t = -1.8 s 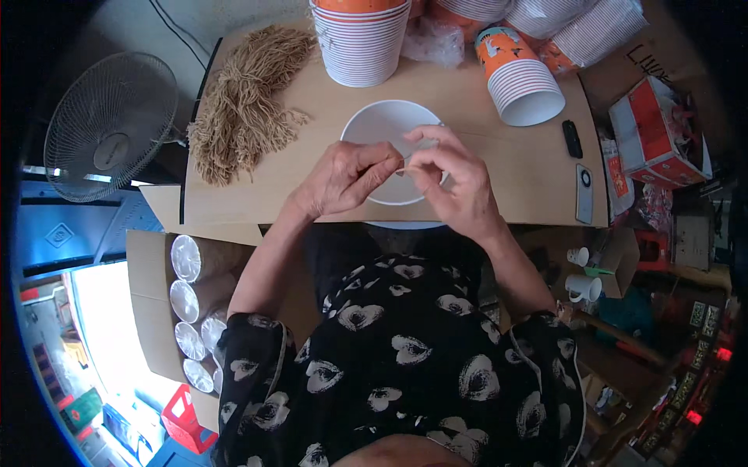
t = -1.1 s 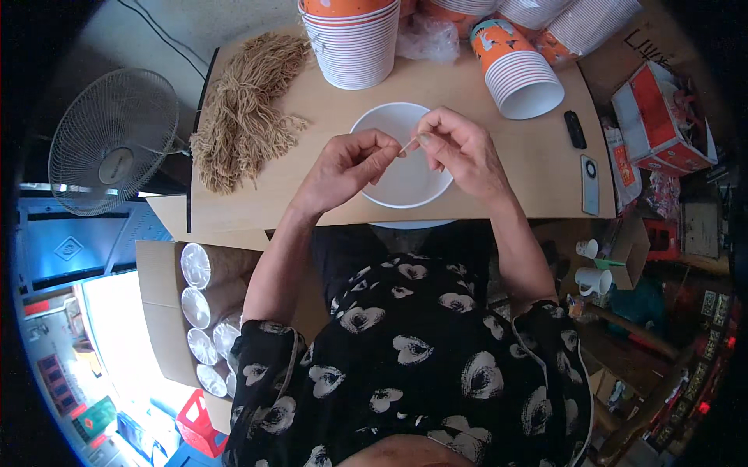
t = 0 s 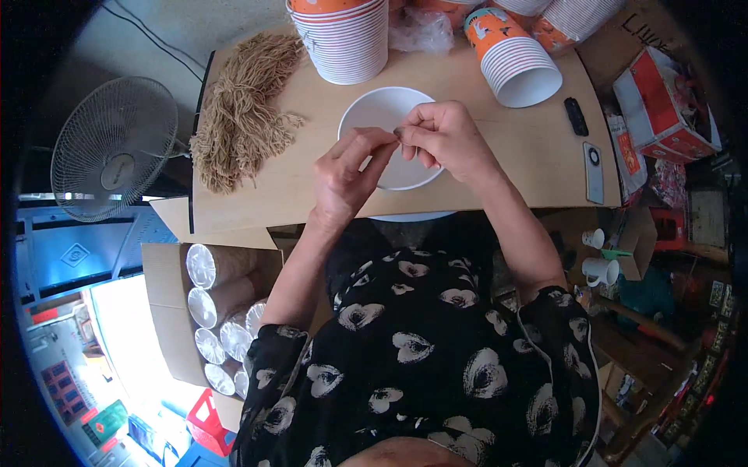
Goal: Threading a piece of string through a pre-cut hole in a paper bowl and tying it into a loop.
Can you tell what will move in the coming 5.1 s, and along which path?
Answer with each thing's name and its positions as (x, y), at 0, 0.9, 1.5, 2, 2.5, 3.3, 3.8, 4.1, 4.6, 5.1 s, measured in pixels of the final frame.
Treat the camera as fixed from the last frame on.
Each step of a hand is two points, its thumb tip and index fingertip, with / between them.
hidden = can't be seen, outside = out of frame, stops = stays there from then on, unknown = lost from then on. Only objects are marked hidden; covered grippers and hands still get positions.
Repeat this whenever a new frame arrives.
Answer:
orange paper bowl with white interior: (390, 135) (400, 145) (400, 145) (400, 145) (400, 145) (400, 145) (400, 145) (400, 145) (400, 145) (409, 154)
piece of tan twine: (397, 135) (402, 143) (405, 144) (411, 147) (414, 147) (417, 153) stops
left hand: (389, 147)/(390, 138) (385, 144)/(390, 139) (396, 151)/(398, 145) (407, 158)/(408, 152) (405, 156)/(407, 152) (409, 162)/(405, 159) (409, 167)/(404, 163) (408, 163)/(405, 160) (409, 165)/(404, 160) (403, 162)/(400, 141)
right hand: (399, 133)/(400, 137) (409, 159)/(413, 142) (412, 154)/(417, 147) (418, 148)/(415, 148) (420, 143)/(414, 139) (428, 150)/(420, 149) (422, 157)/(416, 157) (426, 149)/(419, 150) (422, 153)/(420, 157) (427, 145)/(425, 148)

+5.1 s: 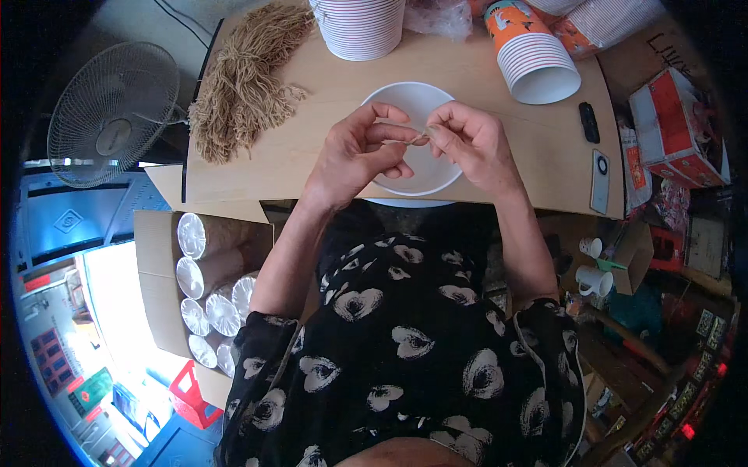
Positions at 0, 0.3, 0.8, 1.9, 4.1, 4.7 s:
orange paper bowl with white interior: (411, 138) (415, 141) (413, 148) hidden outside outside
piece of tan twine: (418, 140) (424, 136) (439, 143) hidden hidden hidden
left hand: (404, 145)/(404, 122) (406, 146)/(408, 116) (410, 159)/(411, 154) unknown
right hand: (432, 130)/(430, 133) (435, 132)/(432, 129) (458, 143)/(457, 144) (524, 109)/(518, 98) (490, 145)/(486, 143) (521, 115)/(513, 113)

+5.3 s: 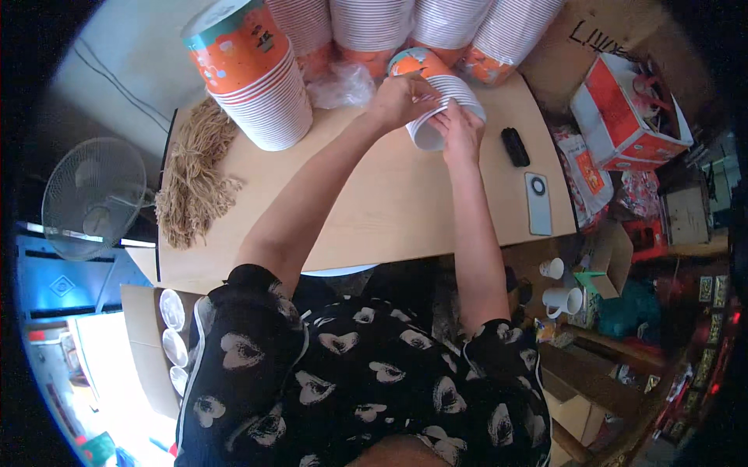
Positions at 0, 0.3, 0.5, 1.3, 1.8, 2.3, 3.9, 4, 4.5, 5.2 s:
orange paper bowl with white interior: (445, 126) (455, 132) (463, 137) (302, 170) (307, 174) (307, 174) (307, 174) (307, 174) (301, 174) (337, 212)
piece of tan twine: hidden hidden hidden hidden (223, 212) (287, 254) (346, 254) (353, 252) (390, 215) (355, 196)
left hand: (433, 106)/(437, 94) (449, 110)/(446, 98) (436, 115)/(433, 105) (221, 172)/(218, 173) (235, 217)/(237, 217) (321, 286)/(319, 284) (334, 249)/(339, 247) (341, 256)/(345, 253) (301, 214)/(301, 205) (293, 214)/(309, 203)
right hand: (452, 100)/(444, 99) (462, 108)/(457, 109) (473, 141)/(473, 141) (321, 225)/(314, 212) (322, 246)/(315, 238) (306, 247)/(300, 255) (355, 252)/(354, 237) (364, 255)/(365, 248) (396, 219)/(400, 218) (362, 201)/(364, 195)

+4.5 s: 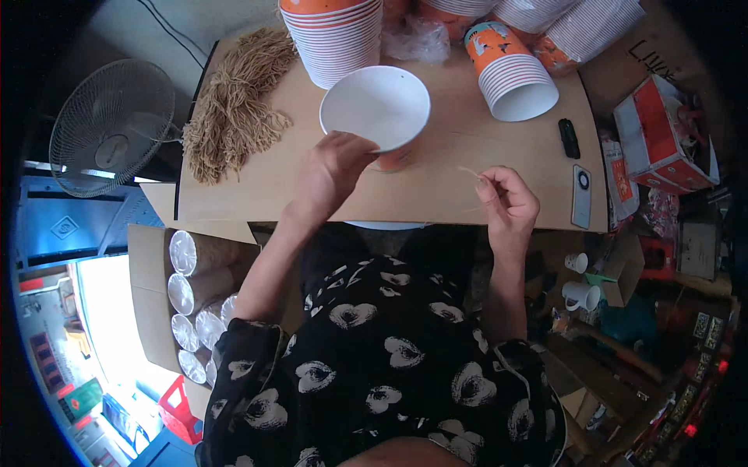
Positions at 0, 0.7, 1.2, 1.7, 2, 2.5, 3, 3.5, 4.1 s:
orange paper bowl with white interior: (376, 116) (405, 163) (414, 155) (379, 170) (400, 147) (392, 161) (392, 165) (362, 139) (356, 133)
piece of tan twine: (473, 174) (432, 149) (451, 128) (401, 178) (429, 142) (404, 174) (407, 157) (389, 147) (391, 152)
right hand: (480, 179)/(481, 179) (439, 155)/(441, 150) (458, 137)/(458, 133) (410, 182)/(414, 177) (433, 150)/(438, 145) (410, 176)/(412, 171) (418, 165)/(421, 158) (395, 160)/(403, 153) (394, 162)/(401, 158)

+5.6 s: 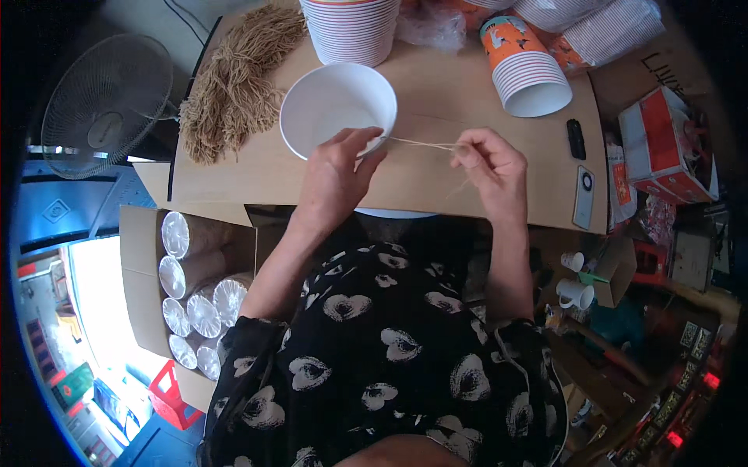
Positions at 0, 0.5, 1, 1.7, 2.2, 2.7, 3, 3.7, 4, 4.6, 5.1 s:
piece of tan twine: (427, 145) (442, 137) (456, 142) (446, 143) (434, 138) (427, 140) (423, 136) (413, 139) (418, 129) (415, 137) (416, 140)
left hand: (384, 151)/(380, 133) (448, 118)/(447, 122) (444, 136)/(445, 144) (430, 145)/(434, 145) (422, 144)/(426, 130) (413, 151)/(414, 142) (414, 147)/(413, 137) (404, 141)/(400, 135) (397, 134)/(403, 127) (402, 136)/(405, 132) (409, 146)/(409, 140)
right hand: (456, 145)/(454, 146) (464, 139)/(462, 138) (468, 136)/(462, 142) (455, 127)/(449, 130) (442, 125)/(439, 132) (433, 124)/(429, 130) (428, 128)/(428, 137) (420, 131)/(408, 133) (435, 129)/(432, 123) (418, 142)/(423, 137) (424, 142)/(421, 143)

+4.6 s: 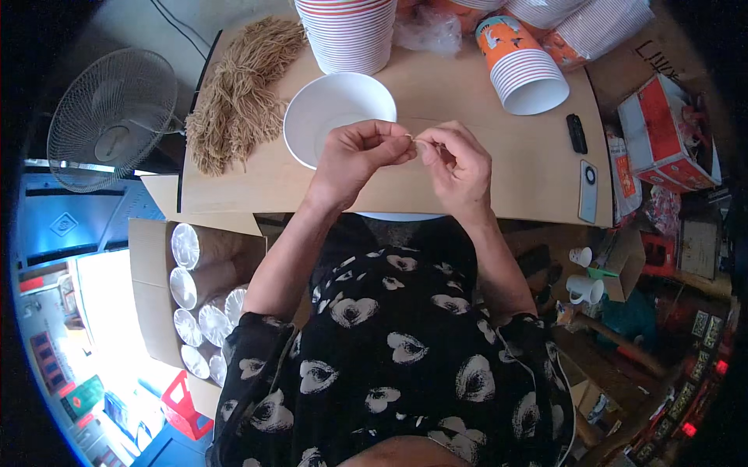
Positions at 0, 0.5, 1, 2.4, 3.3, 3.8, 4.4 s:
piece of tan twine: (416, 140) (418, 143) (422, 156) (418, 158) stops
left hand: (404, 140)/(407, 136) (412, 149)/(411, 143) (410, 152)/(413, 150) (406, 155)/(405, 153) stops
right hand: (420, 145)/(424, 139) (425, 144)/(423, 146) (439, 131)/(429, 136) (427, 151)/(421, 153) stops

